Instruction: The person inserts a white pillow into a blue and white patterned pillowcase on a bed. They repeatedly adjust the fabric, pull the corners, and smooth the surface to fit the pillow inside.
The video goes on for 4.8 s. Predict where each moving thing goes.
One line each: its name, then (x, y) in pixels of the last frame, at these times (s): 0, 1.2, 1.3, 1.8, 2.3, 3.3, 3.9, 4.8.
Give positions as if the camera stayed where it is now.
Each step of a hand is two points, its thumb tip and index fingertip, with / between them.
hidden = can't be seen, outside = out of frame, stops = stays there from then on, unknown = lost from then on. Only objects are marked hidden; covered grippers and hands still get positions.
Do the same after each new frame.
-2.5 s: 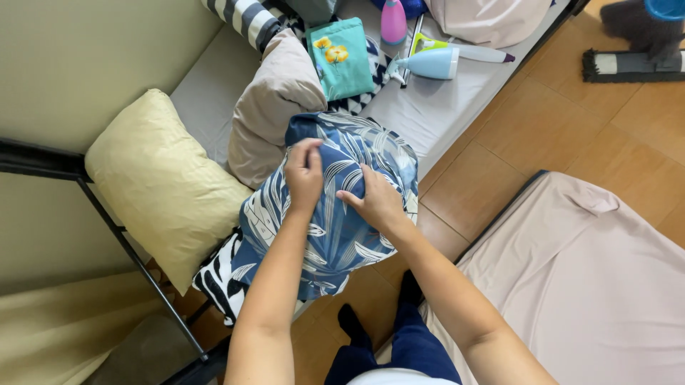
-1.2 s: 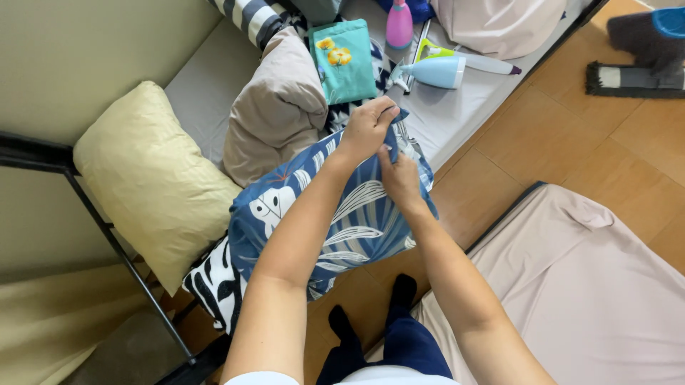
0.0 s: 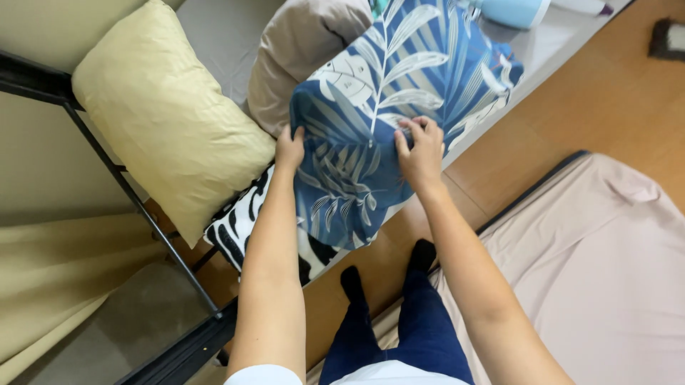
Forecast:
pillow in blue and white leaf-patterned pillowcase: (394, 112) (398, 148) (395, 150) (409, 142) (421, 134) (428, 147) (414, 150) (419, 153)
left hand: (299, 127)/(292, 119) (317, 145)/(314, 138) (324, 142)/(321, 133) (375, 133)/(362, 122) (383, 107)/(379, 110) (420, 75)/(415, 74) (358, 139)/(345, 141) (364, 164)/(362, 158)
right hand: (395, 136)/(402, 124) (330, 160)/(336, 154) (334, 160)/(338, 155) (396, 123)/(401, 115) (405, 120)/(402, 119) (408, 117)/(405, 120) (416, 106)/(410, 111) (424, 116)/(413, 122)

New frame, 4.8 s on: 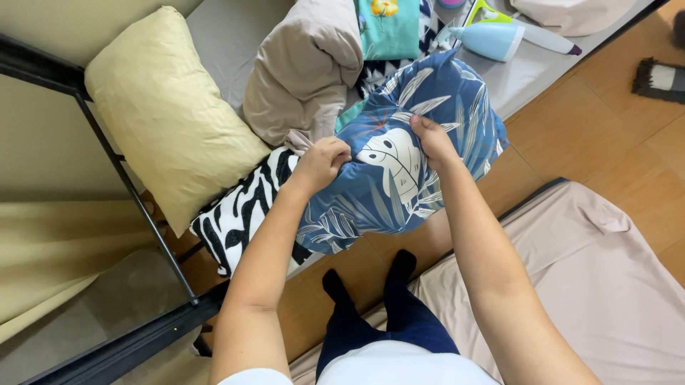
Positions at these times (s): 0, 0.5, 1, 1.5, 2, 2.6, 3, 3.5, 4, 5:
pillow in blue and white leaf-patterned pillowcase: (405, 152) (408, 150) (415, 153) (412, 153) (417, 136) (419, 140) (418, 143) (426, 130) (419, 146) (413, 163)
left hand: (349, 158)/(346, 152) (351, 153)/(346, 135) (358, 150)/(361, 147) (384, 140)/(382, 118) (396, 106)/(390, 105) (432, 84)/(436, 80) (412, 82)/(410, 80) (365, 137)/(362, 130) (362, 113)/(362, 115) (361, 129)/(359, 131)
right hand: (413, 117)/(402, 123) (394, 149)/(406, 138) (381, 176)/(396, 157) (379, 173)/(398, 155) (399, 147)/(421, 131) (401, 129)/(403, 137) (428, 118)/(415, 131) (442, 108)/(424, 117) (431, 123)/(413, 135) (421, 144)/(407, 155)

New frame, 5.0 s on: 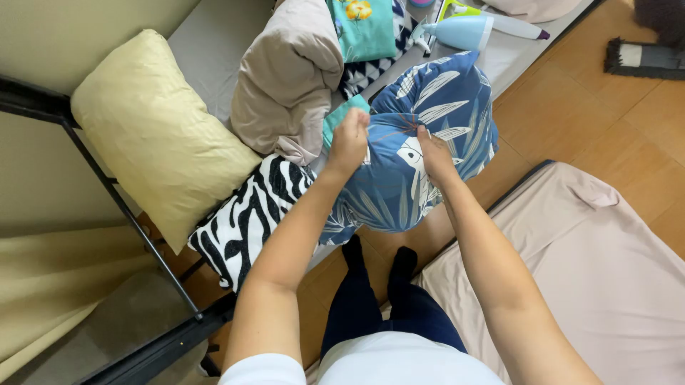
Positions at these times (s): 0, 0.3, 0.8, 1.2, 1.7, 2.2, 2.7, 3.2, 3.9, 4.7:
pillow in blue and white leaf-patterned pillowcase: (415, 144) (369, 157) (352, 149) (325, 130) (325, 122) (329, 113) (326, 90) (309, 143) (305, 142) (303, 118)
left hand: (362, 114)/(361, 117) (362, 84)/(360, 82) (284, 113)/(286, 122) (311, 178)/(306, 173) (350, 186)/(344, 156) (337, 134)/(334, 135) (329, 150)/(334, 152) (313, 190)/(310, 186) (333, 170)/(337, 161) (339, 139)/(339, 131)
right hand: (422, 127)/(409, 139) (378, 146)/(373, 163) (324, 113)/(333, 126) (378, 160)/(376, 157) (383, 159)/(375, 166) (367, 163)/(362, 170) (396, 134)/(405, 120) (366, 192)/(367, 178) (369, 177)/(376, 183) (349, 158)/(350, 158)

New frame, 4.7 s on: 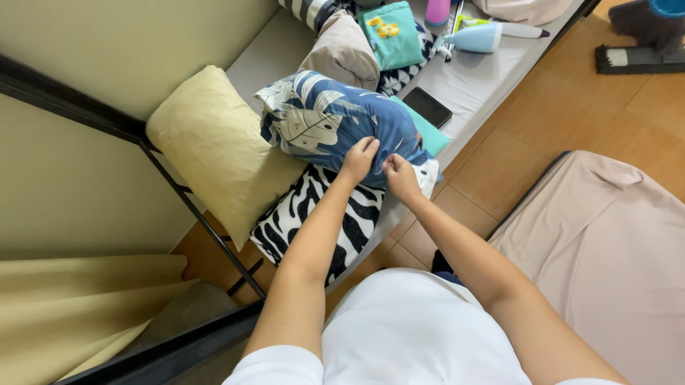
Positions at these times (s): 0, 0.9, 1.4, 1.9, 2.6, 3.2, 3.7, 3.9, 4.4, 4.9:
pillow in blue and white leaf-patterned pillowcase: (345, 128) (342, 141) (354, 143) (359, 149) (352, 137) (346, 129) (356, 125) (350, 119) (337, 131) (329, 134)
left hand: (378, 143)/(376, 138) (378, 134)/(373, 134) (369, 138)/(367, 142) (387, 149)/(382, 151) (349, 142)/(357, 140) (361, 137)/(353, 131) (371, 123)/(375, 113) (369, 120)/(360, 114) (348, 121)/(345, 113) (368, 125)/(357, 120)
right hand: (387, 160)/(388, 161) (397, 154)/(408, 143) (408, 146)/(409, 145) (413, 132)/(413, 135) (390, 149)/(404, 141) (395, 148)/(420, 126) (423, 134)/(424, 124) (394, 139)/(399, 128) (383, 144)/(397, 134) (380, 160)/(382, 156)

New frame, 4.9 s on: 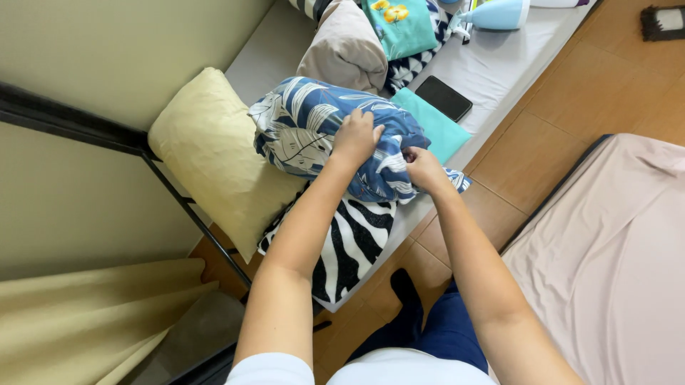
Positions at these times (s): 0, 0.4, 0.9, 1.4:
left hand: (381, 127)/(370, 122) (363, 110)/(361, 110) (352, 112)/(352, 107) (376, 170)/(371, 174)
right hand: (396, 163)/(398, 157) (388, 148)/(396, 152) (411, 170)/(418, 180) (420, 147)/(413, 154)

